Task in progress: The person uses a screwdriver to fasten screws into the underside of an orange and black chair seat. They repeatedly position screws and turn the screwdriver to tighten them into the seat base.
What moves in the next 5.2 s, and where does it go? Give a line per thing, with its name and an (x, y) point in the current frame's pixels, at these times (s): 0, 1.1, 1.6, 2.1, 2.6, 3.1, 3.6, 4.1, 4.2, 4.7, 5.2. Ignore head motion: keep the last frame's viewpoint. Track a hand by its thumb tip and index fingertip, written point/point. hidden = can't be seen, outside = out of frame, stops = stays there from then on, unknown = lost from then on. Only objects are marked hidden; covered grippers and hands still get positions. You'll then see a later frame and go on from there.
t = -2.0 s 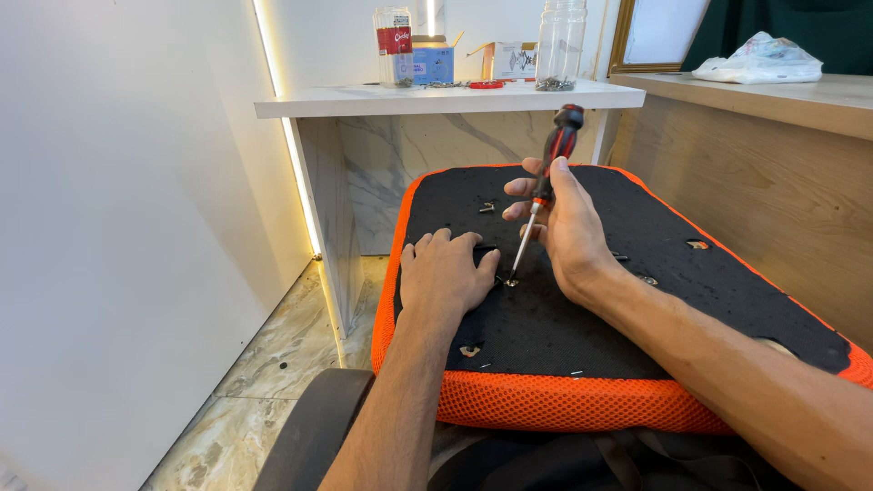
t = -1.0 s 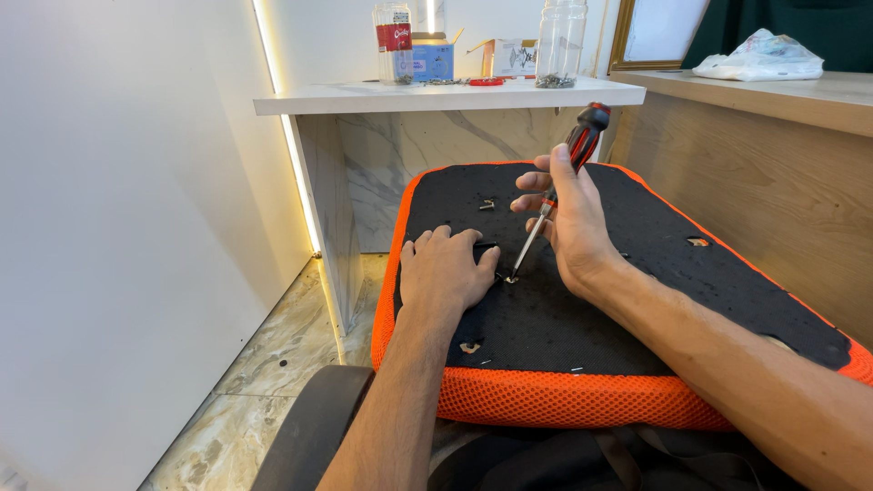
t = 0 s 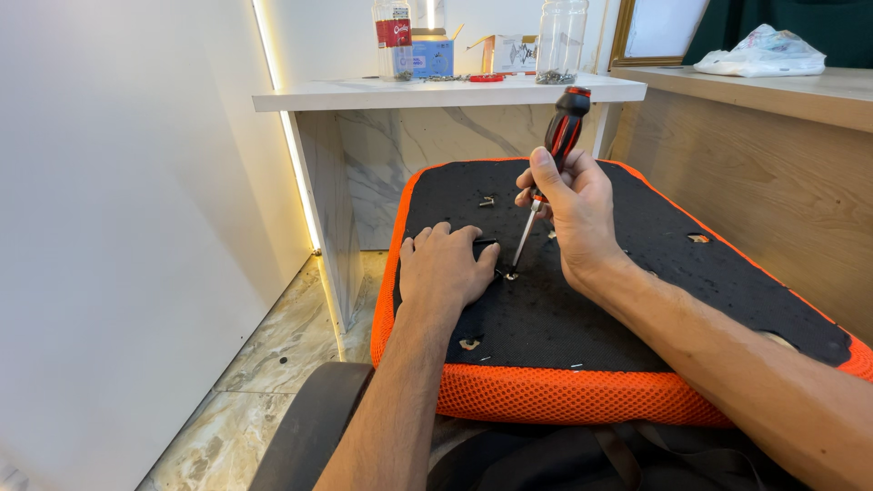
red and black screwdriver: (547, 170) (557, 178) (562, 181) (585, 183) (569, 181) (570, 177) (563, 176) (553, 180) (556, 184) (568, 180) (563, 176)
left hand: (495, 252)/(474, 239) (493, 251)/(474, 238) (506, 253)/(476, 238) (521, 273)/(486, 240) (529, 297)/(507, 244) (504, 275)/(506, 243) stops
right hand: (544, 152)/(538, 166) (567, 154)/(546, 151) (569, 154)/(553, 150) (598, 158)/(585, 157) (577, 153)/(560, 152) (580, 149)/(564, 147) (573, 152)/(555, 149) (558, 163)/(545, 151) (563, 163)/(550, 155) (576, 159)/(567, 152) (567, 156)/(559, 147)

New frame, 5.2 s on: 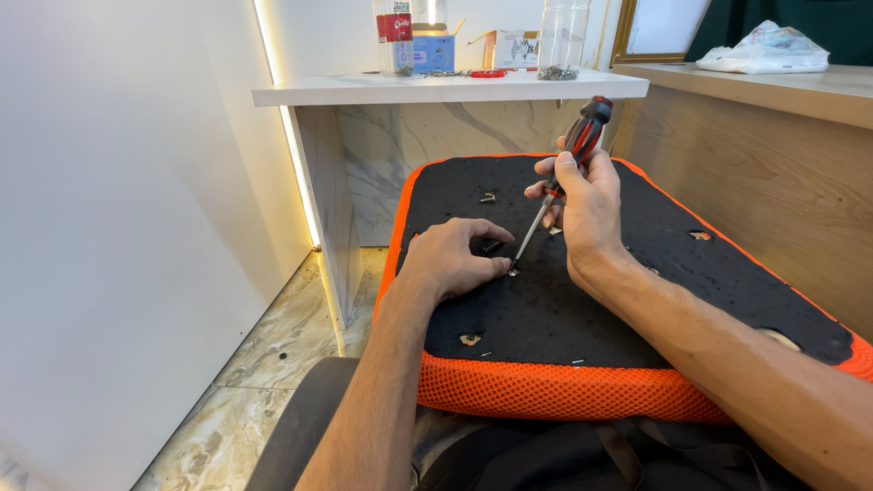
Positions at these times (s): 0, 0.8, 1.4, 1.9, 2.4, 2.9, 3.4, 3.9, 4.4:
red and black screwdriver: (563, 172) (537, 164) (546, 163) (554, 167) (550, 169) (544, 167) (546, 166) stops
left hand: (508, 271)/(505, 243) (509, 269)/(506, 244) (510, 270)/(506, 242) (505, 271)/(507, 247) (508, 280)/(504, 263) (514, 278)/(507, 258) (497, 274)/(507, 252) (498, 272)/(506, 254) (485, 234)/(463, 244)
right hand: (568, 152)/(560, 142) (542, 155)/(524, 152) (543, 148)/(533, 158) (541, 156)/(533, 166) (562, 146)/(535, 157) (560, 149)/(530, 153) (556, 149)/(529, 153) (574, 144)/(535, 143) (571, 146)/(528, 150)

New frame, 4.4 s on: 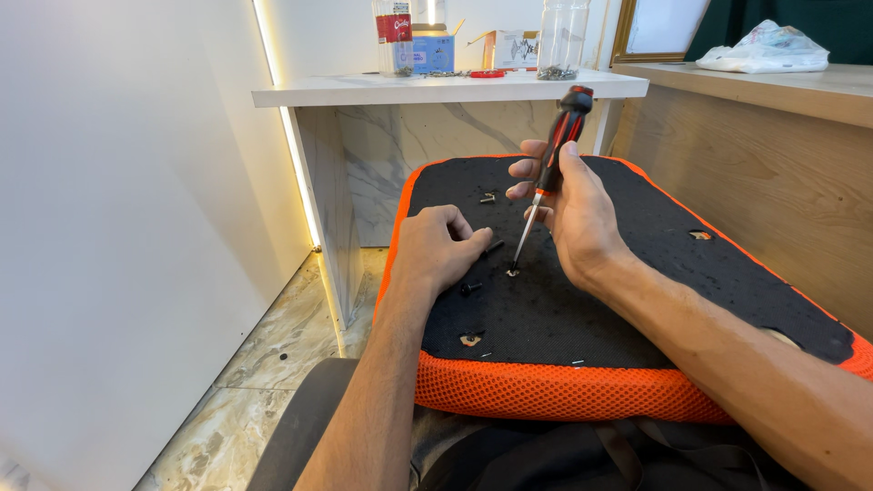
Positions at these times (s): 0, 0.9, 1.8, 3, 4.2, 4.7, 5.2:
left hand: (486, 235)/(463, 244) (485, 216)/(473, 243) (497, 256)/(486, 245) (494, 255)/(487, 246) (494, 256)/(487, 247) (498, 260)/(490, 249) (508, 266)/(494, 253)
right hand: (572, 146)/(528, 150) (573, 151)/(535, 160) (545, 150)/(531, 164) (577, 146)/(530, 153) (544, 148)/(526, 155) (551, 148)/(525, 154) (554, 148)/(528, 152)

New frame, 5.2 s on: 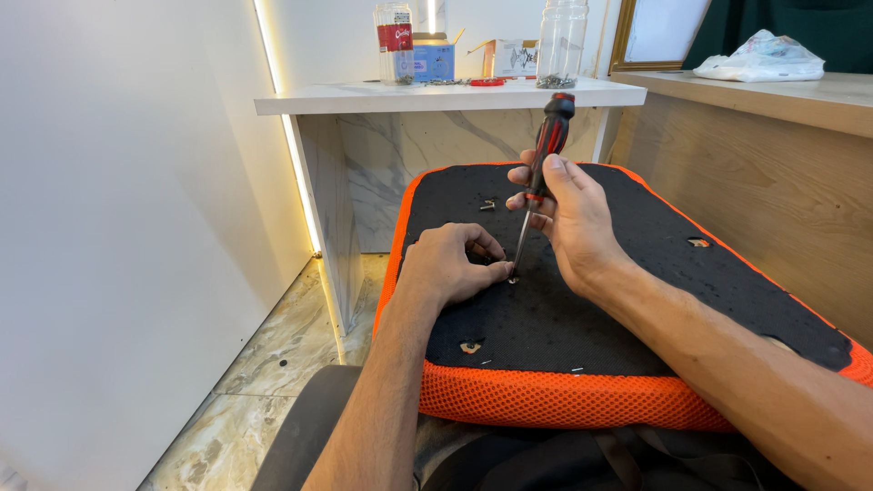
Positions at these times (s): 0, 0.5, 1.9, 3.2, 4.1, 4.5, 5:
red and black screwdriver: (540, 175) (548, 178) (548, 181) (552, 186) (553, 212) (574, 226) (616, 241)
left hand: (508, 272)/(495, 260) (509, 274)/(495, 261) (510, 274)/(495, 260) (509, 275)/(495, 263) (515, 277)/(501, 264) (490, 272)/(495, 262) (485, 255)/(488, 215)
right hand: (555, 156)/(528, 159) (565, 155)/(530, 161) (567, 160)/(534, 159) (569, 157)/(542, 157) (566, 181)/(541, 193) (584, 182)/(559, 209) (616, 201)/(586, 221)

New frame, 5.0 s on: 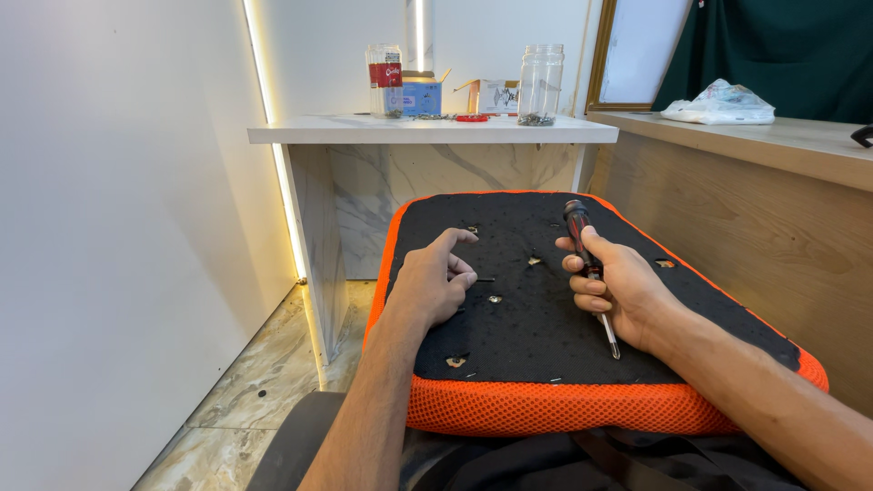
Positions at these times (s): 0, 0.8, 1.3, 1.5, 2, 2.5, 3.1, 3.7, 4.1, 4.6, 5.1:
red and black screwdriver: (591, 266) (593, 268) (667, 208) (765, 222) (775, 258) (770, 246) (757, 265) (744, 280) (731, 269) (745, 181) (747, 172)
orange and black chair seat: (558, 300) (558, 300) (558, 300) (558, 300) (558, 300) (558, 300) (533, 293) (515, 297) stops
long black screw: (483, 280) (477, 282) (635, 297) (731, 335) (734, 334) (713, 326) (709, 328) (666, 333) (664, 338) (680, 322) (675, 315)
left hand: (469, 280)/(471, 241) (468, 280)/(452, 284) (640, 276)/(633, 267) (749, 319)/(735, 296) (747, 320)/(730, 298) (716, 305)/(724, 299) (705, 310)/(719, 288) (667, 323)/(686, 292) (675, 334)/(693, 300) (693, 336)/(688, 325) (685, 325)/(677, 313)
right hand: (589, 229)/(563, 247) (593, 228)/(566, 244) (684, 165)/(652, 179) (793, 175)/(744, 187) (804, 232)/(764, 232) (795, 214)/(755, 224) (770, 250)/(739, 246) (751, 258)/(728, 258) (751, 239)/(714, 248) (777, 141)/(734, 142) (770, 134)/(732, 127)

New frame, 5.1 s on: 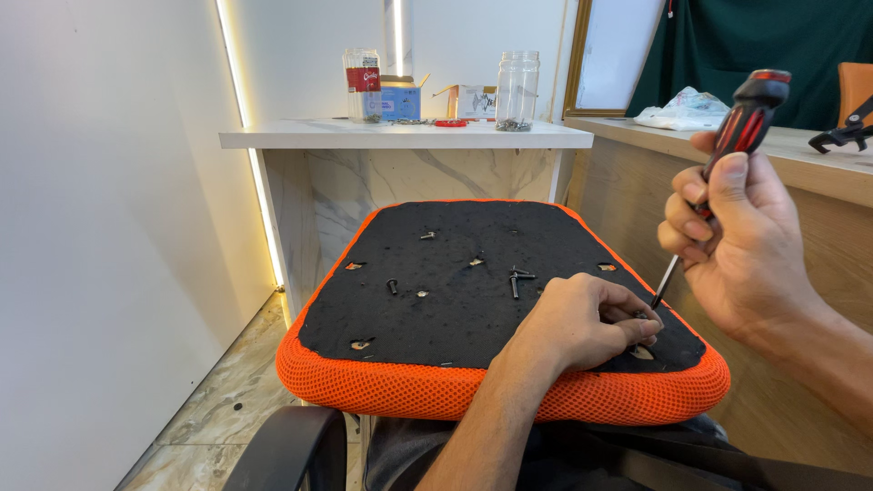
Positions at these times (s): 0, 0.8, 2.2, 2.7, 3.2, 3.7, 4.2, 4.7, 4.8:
red and black screwdriver: (711, 188) (657, 206) (653, 202) (655, 203) (663, 203) stops
left hand: (655, 332)/(649, 321) (662, 342)/(639, 325) (662, 332)/(639, 329) (657, 355)/(641, 343) (655, 357)/(638, 339) (652, 365)/(634, 322) (670, 407)/(629, 315) (637, 372)/(602, 314) (631, 370)/(604, 320)
right hand: (730, 153)/(698, 145) (669, 156)/(622, 164) (665, 167)/(631, 172) (667, 162)/(634, 179) (666, 161)/(641, 172) (670, 167)/(648, 172) (685, 151)/(639, 165) (704, 160)/(629, 173) (692, 169)/(635, 176)

